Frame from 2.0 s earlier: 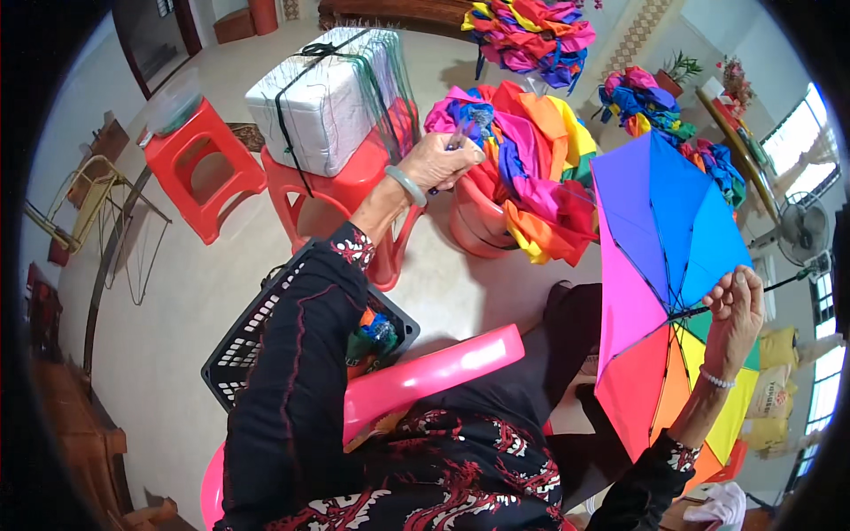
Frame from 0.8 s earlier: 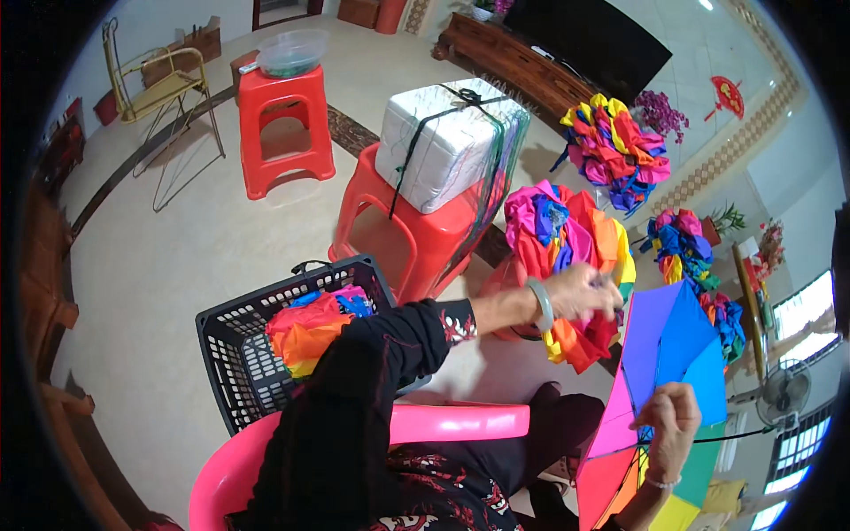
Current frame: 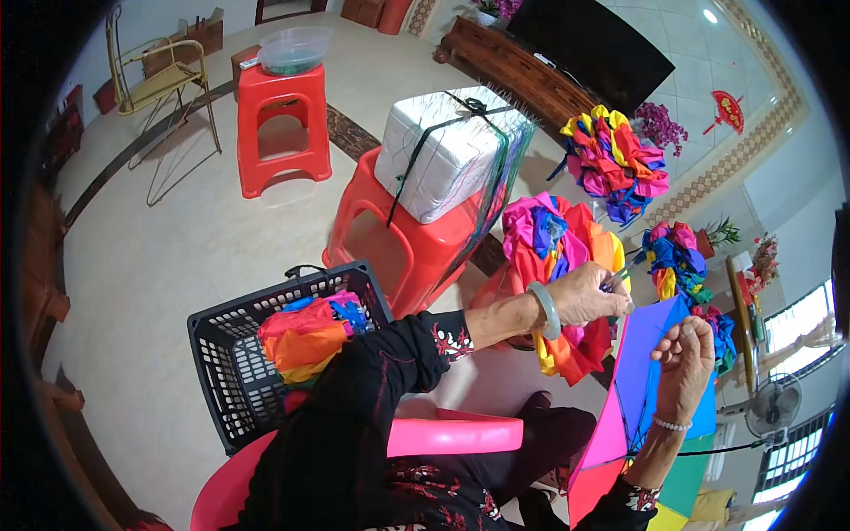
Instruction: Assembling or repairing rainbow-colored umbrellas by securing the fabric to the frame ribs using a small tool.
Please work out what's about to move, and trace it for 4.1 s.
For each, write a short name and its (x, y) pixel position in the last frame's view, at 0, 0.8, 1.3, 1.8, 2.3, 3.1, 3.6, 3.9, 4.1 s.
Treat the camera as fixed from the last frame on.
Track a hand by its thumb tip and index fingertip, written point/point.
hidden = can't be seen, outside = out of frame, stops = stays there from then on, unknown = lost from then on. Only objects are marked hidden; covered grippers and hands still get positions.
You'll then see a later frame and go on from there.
open rainbow umbrella: (640, 438) (640, 438) (640, 438) (640, 438) (640, 438) (640, 438) (640, 438) (627, 458) (622, 458)
small thread snips: (615, 279) (432, 129) (436, 116) (458, 142) (492, 113) (679, 357) (622, 435) (605, 443) (603, 441)
left hand: (633, 307)/(621, 311) (449, 141)/(437, 146) (444, 125)/(438, 123) (464, 150)/(465, 141) (498, 144)/(500, 139) (672, 383)/(667, 378) (616, 440)/(615, 435) (598, 451)/(597, 441) (596, 450)/(594, 442)
right hand: (691, 323)/(687, 322) (579, 233)/(575, 236) (565, 229)/(563, 229) (615, 287)/(610, 289) (630, 322)/(627, 322) unknown

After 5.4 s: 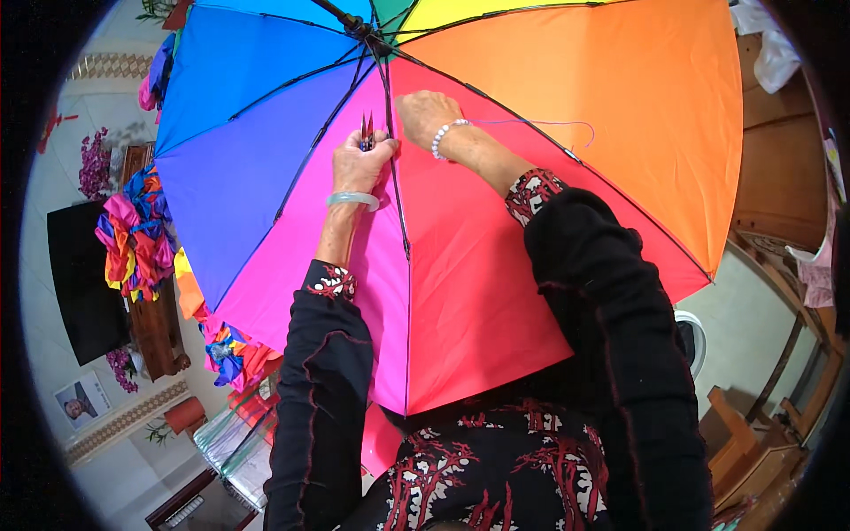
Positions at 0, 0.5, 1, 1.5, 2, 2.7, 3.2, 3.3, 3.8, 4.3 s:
open rainbow umbrella: (432, 146) (414, 155) (414, 159) (414, 161) (411, 161) (408, 162) (410, 161) (408, 160) (396, 100) (400, 83)
small thread snips: (367, 134) (364, 129) (392, 121) (362, 125) (367, 132) (366, 129) (380, 124) (371, 120) (381, 133) (390, 129)
needle with purple thread: (531, 123) (525, 121) (529, 122) (527, 121) (525, 121) (528, 123) (526, 122) (526, 120) (424, 116) (536, 121)
left hand: (394, 139)/(384, 140) (388, 134)/(383, 133) (392, 132)/(387, 127) (371, 135)/(367, 132) (377, 135)/(373, 132) (374, 137)/(371, 132) (385, 129)/(380, 123) (386, 127)/(378, 124) (407, 138)/(387, 134) (414, 135)/(394, 129)
right hand: (406, 113)/(411, 112) (403, 120)/(406, 117) (410, 121)/(411, 117) (410, 112)/(411, 113) (406, 115)/(406, 115) (406, 118)/(406, 118) (402, 117)/(403, 116) (402, 115)/(406, 115) (427, 78)/(434, 84) (415, 111)/(424, 110)

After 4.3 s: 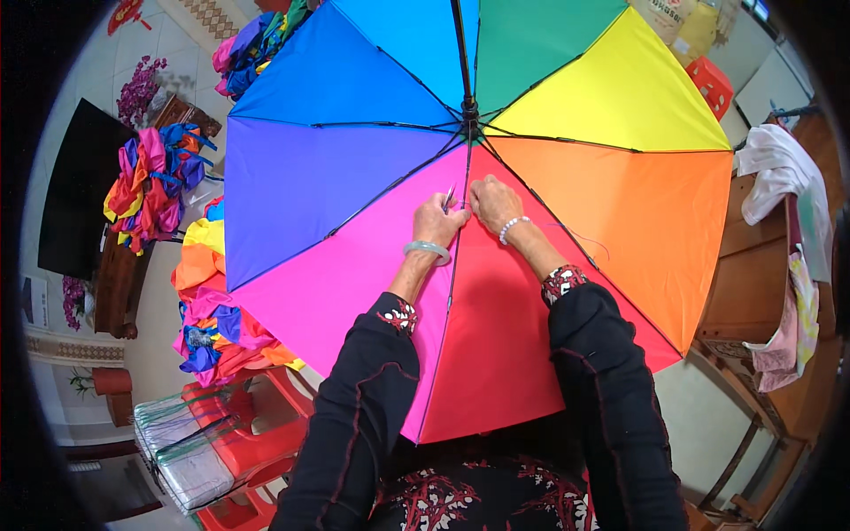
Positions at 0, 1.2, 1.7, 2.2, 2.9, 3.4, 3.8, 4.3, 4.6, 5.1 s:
open rainbow umbrella: (473, 166) (476, 177) (477, 185) (496, 148) (452, 144) (459, 143) (458, 143) (422, 178) stops
small thread snips: (448, 200) (448, 198) (439, 191) (506, 170) (475, 170) (480, 167) (466, 155) (235, 395) (169, 498) (173, 489)
needle with purple thread: (564, 231) (623, 239) (599, 274) (554, 280) (483, 287) (501, 239) (489, 228) (469, 258) (470, 248) (465, 259)
left hand: (467, 213)/(450, 202) (465, 212)/(450, 206) (455, 199)/(455, 209) (494, 221)/(496, 217) (478, 187)/(477, 193) (486, 193)/(479, 192) (475, 181)/(470, 177) (154, 394)/(156, 387) (169, 493)/(172, 494) (181, 491)/(183, 493)
right hand: (473, 194)/(480, 195) (687, 238)/(686, 246) (631, 270)/(629, 277) (551, 264)/(557, 273) (491, 265)/(493, 271) (511, 199)/(511, 205) (488, 190)/(490, 196) (463, 209)/(466, 212) (469, 201)/(471, 205) (461, 210)/(464, 216)

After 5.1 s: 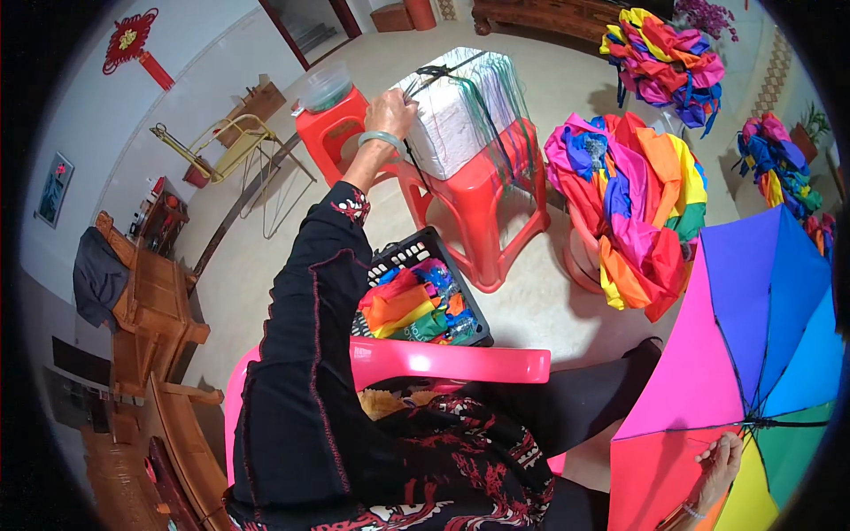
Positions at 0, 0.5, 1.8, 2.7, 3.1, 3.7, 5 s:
small thread snips: (409, 92) (409, 89) (711, 418) (708, 422) (694, 418) (668, 445) (725, 401)
needle with purple thread: (697, 441) (695, 442) (653, 468) (672, 448) (666, 444) (672, 447) (712, 442)
left hand: (410, 104)/(405, 105) (410, 87)/(404, 94) (701, 432)/(696, 427) (698, 437)/(691, 435) (683, 432)/(676, 431) (668, 441)/(667, 435) (731, 423)/(725, 417)
right hand: (730, 437)/(725, 438) (729, 439)/(725, 439) (667, 493)/(665, 493) (699, 444)/(692, 447) (695, 443)/(691, 447) (695, 445)/(690, 449) (724, 440)/(718, 443)

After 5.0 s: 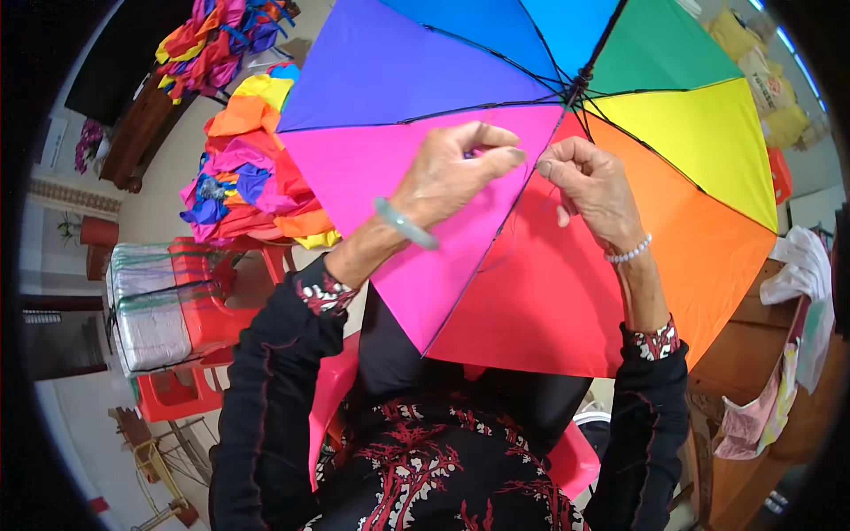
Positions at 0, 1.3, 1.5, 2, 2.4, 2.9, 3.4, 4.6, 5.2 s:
open rainbow umbrella: (558, 133) (558, 133) (558, 133) (558, 133) (558, 133) (558, 140) (563, 155) (544, 160) (546, 162)
small thread snips: (475, 151) (119, 347) (127, 345) (221, 275) (367, 200) (530, 144) (511, 123) (509, 126) (535, 137)
needle with purple thread: (538, 179) (542, 184) (540, 187) (606, 185) (665, 186) (632, 194) (549, 150) (535, 151) (542, 151)
left hand: (515, 149)/(505, 155) (120, 357)/(119, 361) (126, 355)/(129, 358) (114, 367)/(102, 353) (380, 181)/(382, 176) (533, 155)/(520, 149) (529, 137)/(524, 143) (501, 130)/(503, 126) (527, 142)/(529, 137)
right hand: (547, 160)/(547, 169) (566, 142)/(564, 147) (570, 144)/(568, 149) (649, 132)/(642, 143) (725, 196)/(715, 189) (675, 214)/(667, 224) (565, 147)/(562, 150) (542, 159)/(554, 154) (544, 161)/(555, 155)

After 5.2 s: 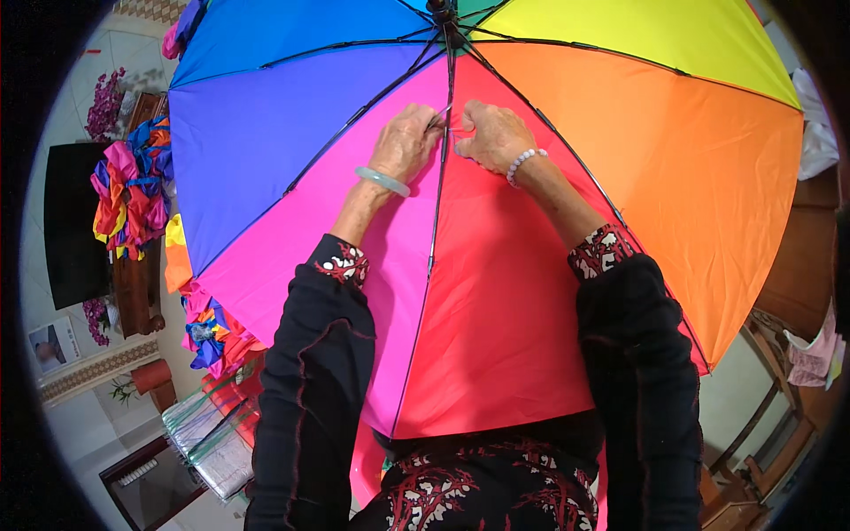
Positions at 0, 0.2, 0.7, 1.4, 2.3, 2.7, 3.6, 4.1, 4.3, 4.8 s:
open rainbow umbrella: (458, 153) (451, 149) (452, 134) (460, 130) (454, 131) (460, 133) (436, 140) (457, 134) stops
small thread snips: (440, 119) (427, 127) (440, 125) (450, 129) (427, 132) (426, 144) (378, 132) (427, 128) (445, 138) (392, 127)
needle with purple thread: (458, 130) (454, 133) (458, 133) (474, 132) (608, 92) (606, 67) (427, 126) (566, 91) (595, 65) (437, 127)
left hand: (434, 131)/(432, 124) (436, 135)/(430, 130) (446, 133)/(439, 128) (467, 135)/(452, 133) (447, 149)/(428, 145) (438, 154)/(430, 137) (409, 132)/(411, 136) (435, 145)/(422, 143) (437, 151)/(426, 142) (420, 125)/(426, 133)
right hand: (466, 141)/(476, 125) (467, 133)/(471, 123) (461, 134)/(463, 136) (487, 132)/(487, 137) (680, 41)/(680, 55) (685, 16)/(675, 26) (451, 124)/(447, 131) (633, 57)/(637, 64) (670, 28)/(669, 37) (460, 150)/(459, 143)

